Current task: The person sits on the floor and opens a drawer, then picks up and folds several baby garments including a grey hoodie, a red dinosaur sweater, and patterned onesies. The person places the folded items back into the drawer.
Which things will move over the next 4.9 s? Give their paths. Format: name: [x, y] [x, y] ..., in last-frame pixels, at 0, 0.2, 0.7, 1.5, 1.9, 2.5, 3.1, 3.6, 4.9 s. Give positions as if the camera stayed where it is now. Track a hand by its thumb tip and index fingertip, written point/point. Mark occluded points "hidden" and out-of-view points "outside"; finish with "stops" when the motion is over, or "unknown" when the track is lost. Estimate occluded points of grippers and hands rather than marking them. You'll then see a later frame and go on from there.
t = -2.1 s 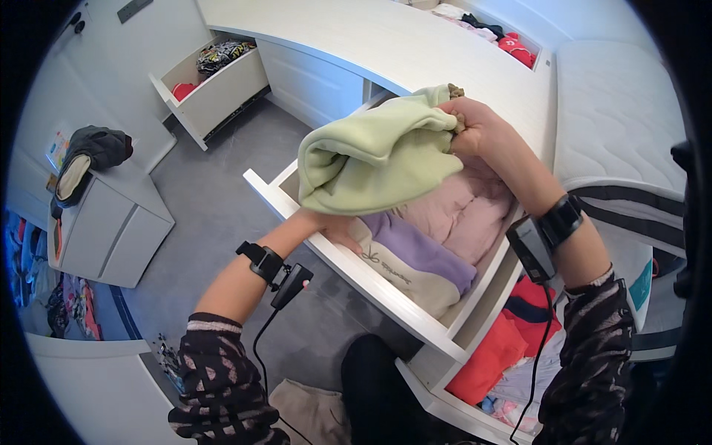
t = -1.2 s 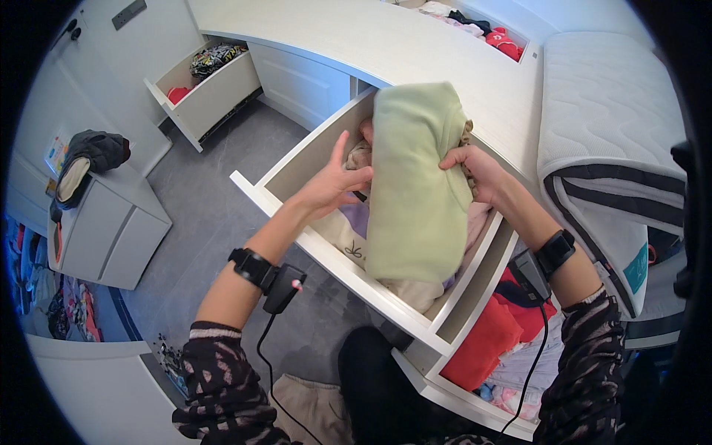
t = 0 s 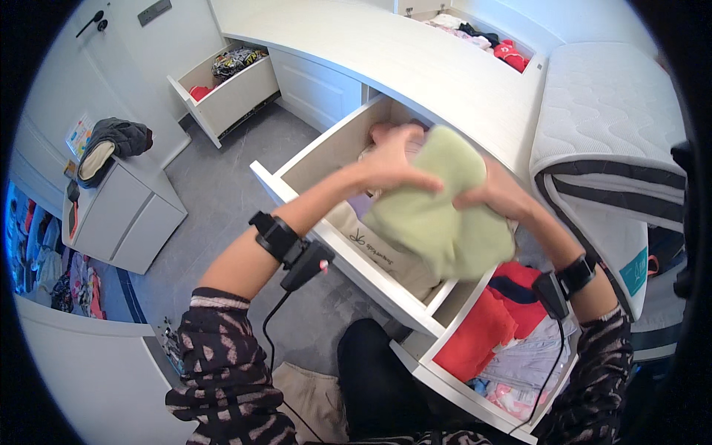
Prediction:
light green fleece garment: [443, 208] [453, 235] [382, 146] [372, 166] [367, 171] [366, 165] stops
grey hoodie with plaid sleeves: hidden hidden [536, 247] [536, 247] [536, 247] [536, 247] [527, 246] [573, 273] [524, 346]
left hand: [437, 184]/[430, 147] [438, 239]/[450, 214] [360, 148]/[373, 145] [369, 185]/[386, 147] [364, 194]/[369, 167] [495, 256]/[492, 236] [508, 249]/[504, 227] [561, 227]/[559, 222] [420, 411]/[436, 404]
right hand: [457, 202]/[451, 163] [466, 221]/[451, 204] [478, 197]/[474, 203] [539, 307]/[529, 305] [569, 356]/[561, 354] [478, 432]/[484, 412] [473, 428]/[479, 409] [473, 426]/[479, 408] [515, 382]/[519, 366]

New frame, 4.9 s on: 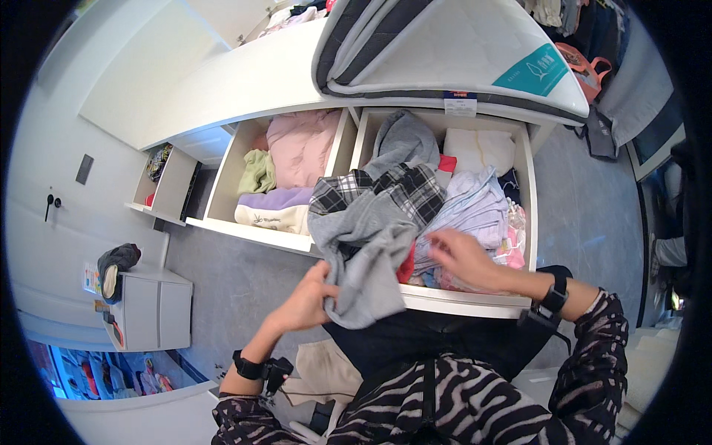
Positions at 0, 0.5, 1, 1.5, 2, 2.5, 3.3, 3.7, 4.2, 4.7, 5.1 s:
grey hoodie with plaid sleeves: [373, 217] [375, 242] [391, 255] [345, 249] [371, 243] [420, 235] [356, 51] [389, 61] [401, 54] [400, 76] [401, 205]
left hand: [334, 316]/[338, 304] [332, 323]/[329, 305] [356, 259]/[351, 252] [260, 260]/[269, 258] [319, 212]/[306, 194] [409, 184]/[395, 177] outside outside outside outside [307, 95]/[303, 83]
right hand: [431, 257]/[430, 240] [434, 243]/[425, 227] [457, 264]/[459, 242] [379, 230]/[398, 211] [453, 237]/[447, 225] [472, 205]/[481, 209] unknown

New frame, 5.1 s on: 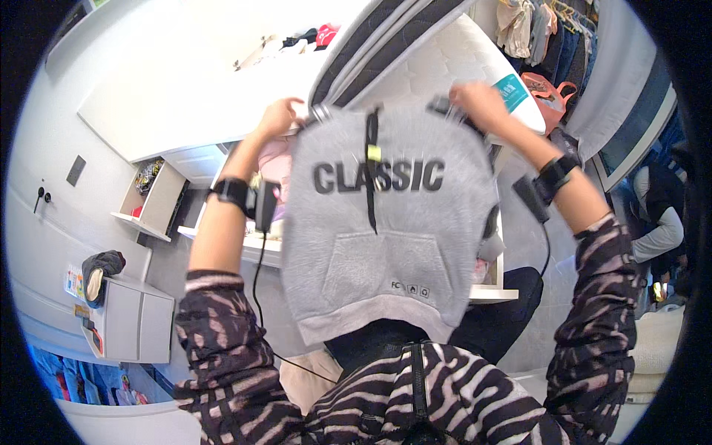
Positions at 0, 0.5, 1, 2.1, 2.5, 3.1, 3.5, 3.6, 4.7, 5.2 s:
grey hoodie with plaid sleeves: [380, 211] [384, 241] [385, 250] [395, 249] [406, 254] [407, 252] [395, 248] [395, 250] [396, 248] [392, 222]
left hand: [305, 117]/[302, 107] [298, 274]/[294, 289] [295, 312]/[297, 296] [167, 224]/[173, 220] [342, 231]/[348, 208] [331, 213]/[332, 205] [322, 226]/[311, 218] [324, 213]/[310, 208] [360, 255]/[376, 249] [331, 213]/[327, 182]
right hand: [457, 100]/[459, 97] [473, 238]/[488, 256] [476, 260]/[474, 257] [541, 207]/[540, 200] [519, 232]/[512, 257] [546, 200]/[537, 202] [444, 276]/[438, 245] [436, 286]/[428, 251] [413, 197]/[405, 169] [410, 70]/[404, 64]

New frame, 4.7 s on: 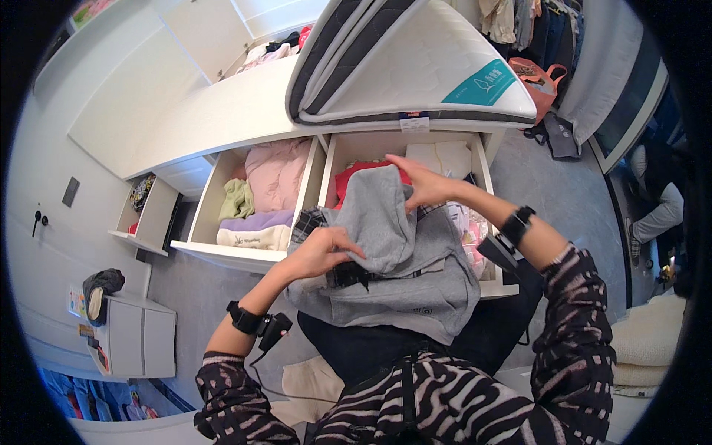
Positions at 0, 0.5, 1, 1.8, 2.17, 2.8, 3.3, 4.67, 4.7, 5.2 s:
grey hoodie with plaid sleeves: [384, 250] [378, 225] [378, 182] [379, 185] [380, 188] [388, 197] [376, 216] [363, 220] [362, 220] [375, 244]
left hand: [346, 260]/[362, 253] [317, 217]/[310, 187] [311, 145]/[308, 131] [342, 117]/[354, 104] [321, 113]/[343, 95] [330, 121]/[360, 137] [327, 165]/[329, 176] [287, 235]/[283, 228] [284, 233]/[284, 226] [245, 250]/[259, 261]
right hand: [399, 196]/[389, 167] [383, 62]/[377, 56] [420, 20]/[411, 19] [407, 80]/[409, 84] [382, 78]/[388, 78] [375, 86]/[358, 86] [407, 208]/[415, 201] [432, 275]/[408, 269] [436, 274]/[412, 268] [478, 297]/[455, 293]

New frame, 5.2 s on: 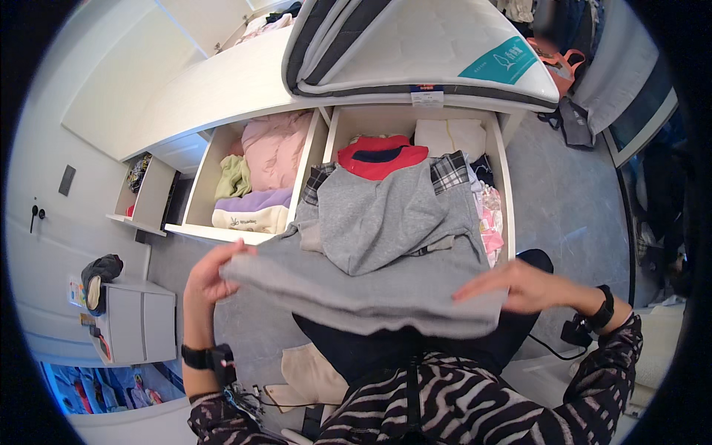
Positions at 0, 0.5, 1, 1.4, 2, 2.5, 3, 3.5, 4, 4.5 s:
grey hoodie with plaid sleeves: [380, 239] [390, 203] [393, 192] [386, 200] [302, 203] [214, 70] [244, 106] stops
red dinosaur sweater with navy sleeves: [380, 157] [380, 157] [380, 157] [380, 157] [380, 157] [380, 157] [380, 157] [380, 157] [381, 160] [382, 125]
left hand: [236, 240]/[251, 251] [384, 201]/[380, 159] [349, 183]/[324, 161] [320, 206]/[310, 206] [223, 212]/[229, 207] [206, 128]/[196, 130] [275, 203]/[274, 207] [305, 194]/[290, 201] [405, 191]/[390, 161] [365, 124]/[362, 111]
right hand: [491, 301]/[467, 295] [454, 167]/[468, 169] [453, 173]/[471, 178] [452, 171]/[459, 161] [389, 157]/[386, 131] [277, 65]/[293, 59] [307, 136]/[314, 143] outside/[427, 379] [489, 235]/[509, 233] [478, 144]/[473, 176]

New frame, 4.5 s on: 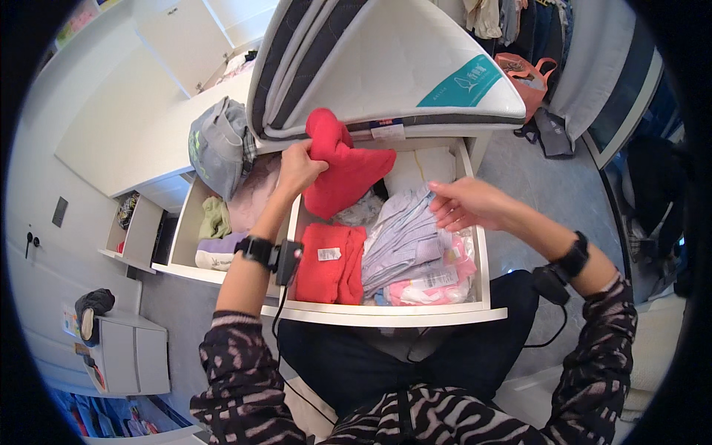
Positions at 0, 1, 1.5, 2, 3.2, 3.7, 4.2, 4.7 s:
red dinosaur sweater with navy sleeves: [343, 167] [305, 213] [298, 174] [318, 93] [358, 226] [357, 222] [348, 215] [347, 176]
left hand: [327, 167]/[324, 154] [269, 152]/[286, 152] [204, 43]/[231, 50] [171, 65]/[180, 72] [256, 158]/[260, 163] [255, 154]/[259, 160] [218, 134]/[227, 132] [208, 155]/[234, 144]
right hand: [432, 180]/[431, 211] [442, 246]/[433, 233] [390, 152]/[389, 133] outside [397, 106]/[407, 103] [402, 106]/[410, 105] [432, 85]/[432, 81] [462, 100]/[453, 111]

